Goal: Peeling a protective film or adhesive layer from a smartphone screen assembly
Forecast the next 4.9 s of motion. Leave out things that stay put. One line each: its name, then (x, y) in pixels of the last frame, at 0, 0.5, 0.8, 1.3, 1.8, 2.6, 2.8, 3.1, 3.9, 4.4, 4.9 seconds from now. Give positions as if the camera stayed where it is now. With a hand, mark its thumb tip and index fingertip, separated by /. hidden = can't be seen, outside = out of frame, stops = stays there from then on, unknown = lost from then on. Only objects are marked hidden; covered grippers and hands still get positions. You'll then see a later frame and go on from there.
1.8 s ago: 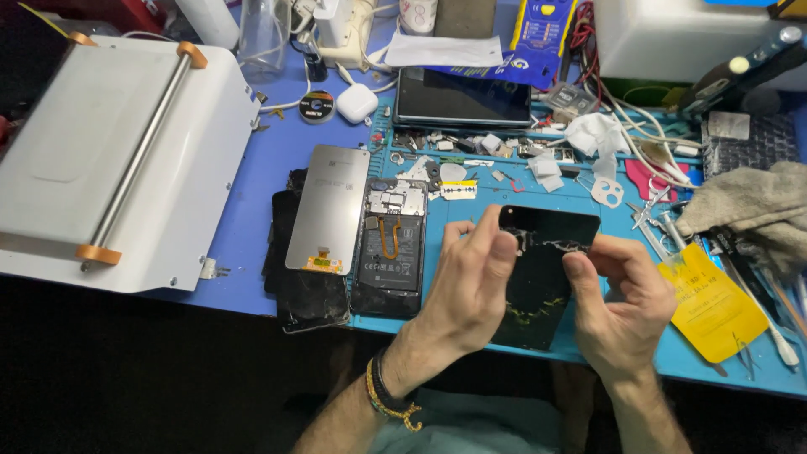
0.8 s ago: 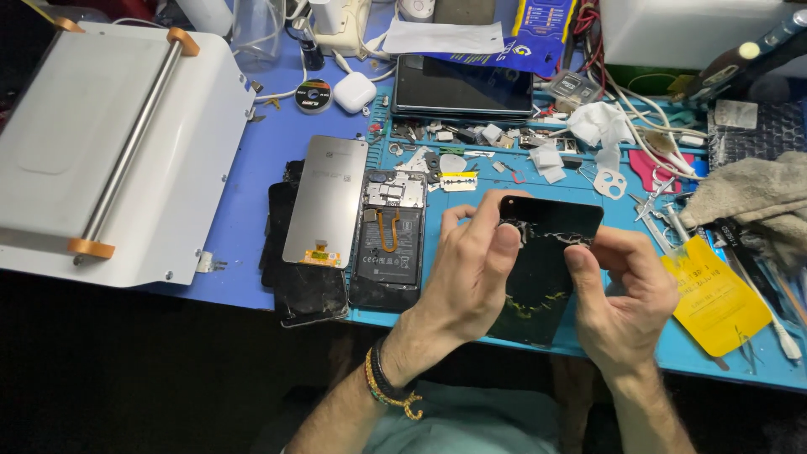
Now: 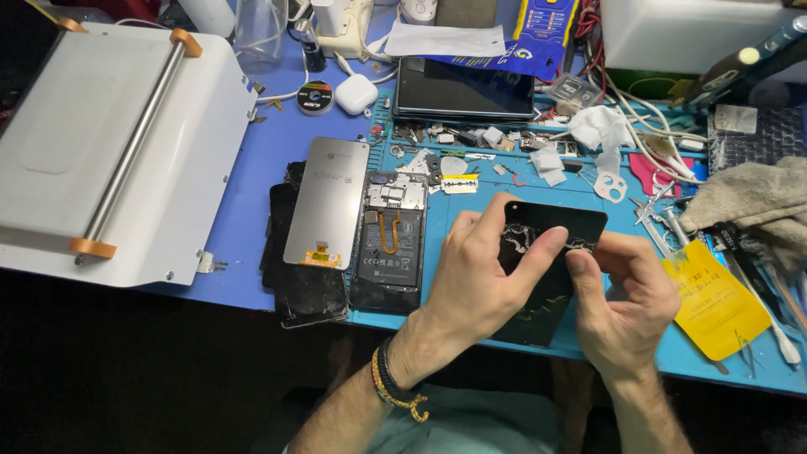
left hand: (558, 240)/(526, 232) (525, 237)/(533, 211) (544, 233)/(518, 229) (552, 235)/(523, 227) (549, 235)/(521, 224) (543, 235)/(517, 220) (530, 231)/(514, 237) (550, 238)/(520, 228) (547, 230)/(517, 236) (505, 228)/(525, 242) (529, 235)/(513, 223)

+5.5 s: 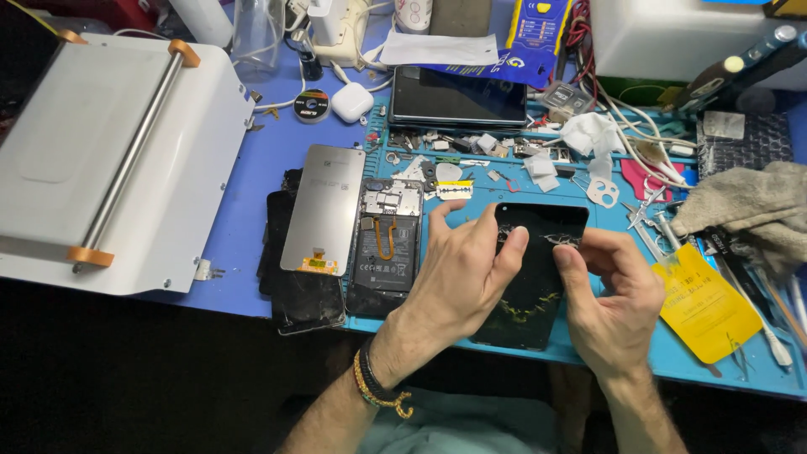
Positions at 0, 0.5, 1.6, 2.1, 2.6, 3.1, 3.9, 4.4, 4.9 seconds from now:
left hand: (524, 235)/(502, 234) (548, 249)/(509, 209) (515, 232)/(506, 233) (523, 231)/(499, 247) (525, 247)/(506, 233) (518, 233)/(506, 245) (513, 231)/(504, 248) (520, 232)/(505, 242) (532, 235)/(505, 243)

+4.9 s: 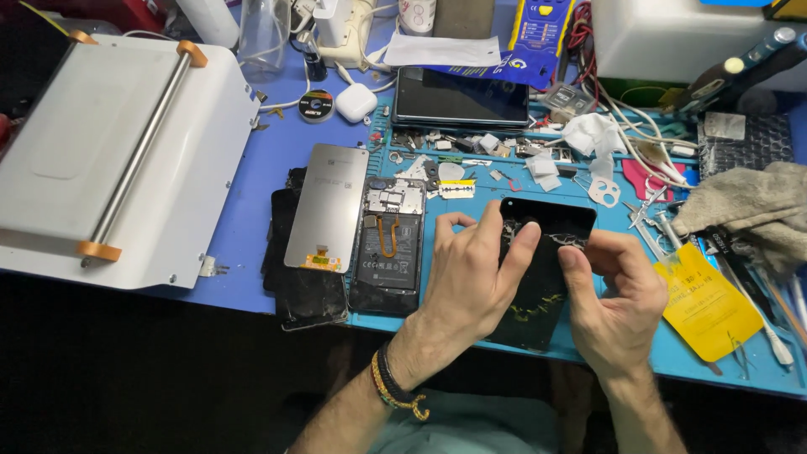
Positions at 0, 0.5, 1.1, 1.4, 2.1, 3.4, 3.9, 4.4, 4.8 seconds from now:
left hand: (535, 231)/(507, 240) (513, 232)/(512, 237) (508, 224)/(500, 251) (524, 236)/(493, 253) (540, 236)/(509, 236) (506, 228)/(498, 258) (522, 230)/(503, 247) (529, 248)/(499, 242) (508, 227)/(503, 250)

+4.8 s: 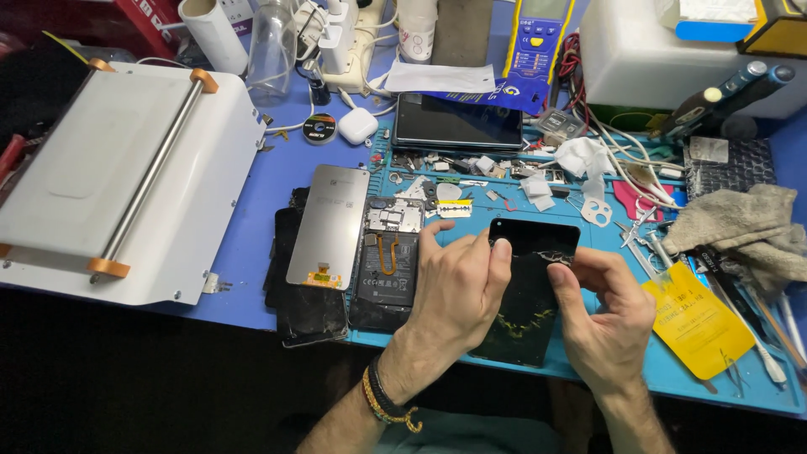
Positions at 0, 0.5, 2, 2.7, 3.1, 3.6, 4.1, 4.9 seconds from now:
left hand: (502, 244)/(498, 267) (519, 247)/(497, 266) (518, 244)/(487, 260) (516, 244)/(483, 270) (488, 243)/(481, 281) (511, 246)/(486, 269) (471, 253)/(509, 244) (492, 258)/(494, 226)

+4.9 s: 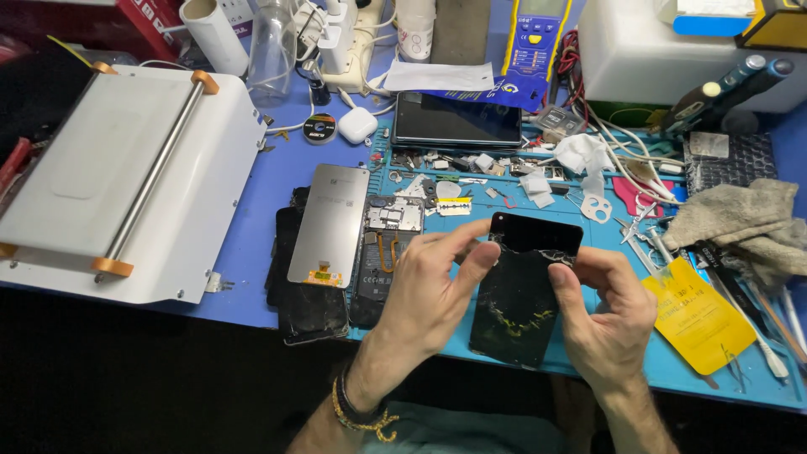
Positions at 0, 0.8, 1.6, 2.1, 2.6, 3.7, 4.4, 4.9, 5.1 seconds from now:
black smartphone screen assembly: (523, 289) (521, 291) (520, 287) (529, 285) (537, 289) (545, 291) (552, 290) stops
left hand: (491, 255)/(494, 223) (513, 242)/(497, 262) (495, 243)/(494, 258) (498, 253)/(503, 242) (511, 247)/(512, 243) (517, 245)/(520, 235) (531, 248)/(529, 239) stops
right hand: (556, 269)/(567, 258) (557, 264)/(565, 259) (559, 268)/(566, 258) (527, 240)/(533, 233) (555, 263)/(554, 232) (566, 264)/(567, 238) (599, 264)/(571, 230) (580, 263)/(576, 231) (577, 272)/(572, 213)

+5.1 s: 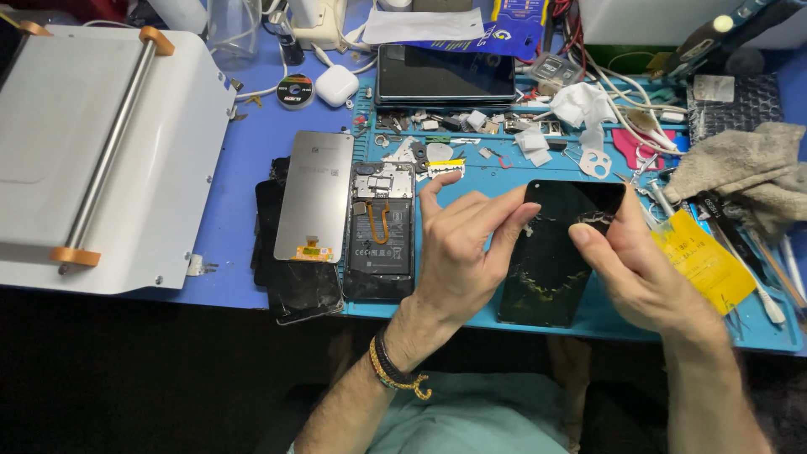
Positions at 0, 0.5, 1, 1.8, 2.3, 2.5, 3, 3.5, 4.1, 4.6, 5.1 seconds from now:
right hand: (580, 229)/(573, 166) (581, 203)/(582, 214) (584, 219)/(572, 195) (618, 204)/(576, 209) (595, 216)/(570, 209) (588, 207)/(576, 218) (598, 217)/(565, 191) (587, 218)/(566, 204) (580, 219)/(566, 214) (579, 213)/(575, 228) (599, 218)/(561, 199)

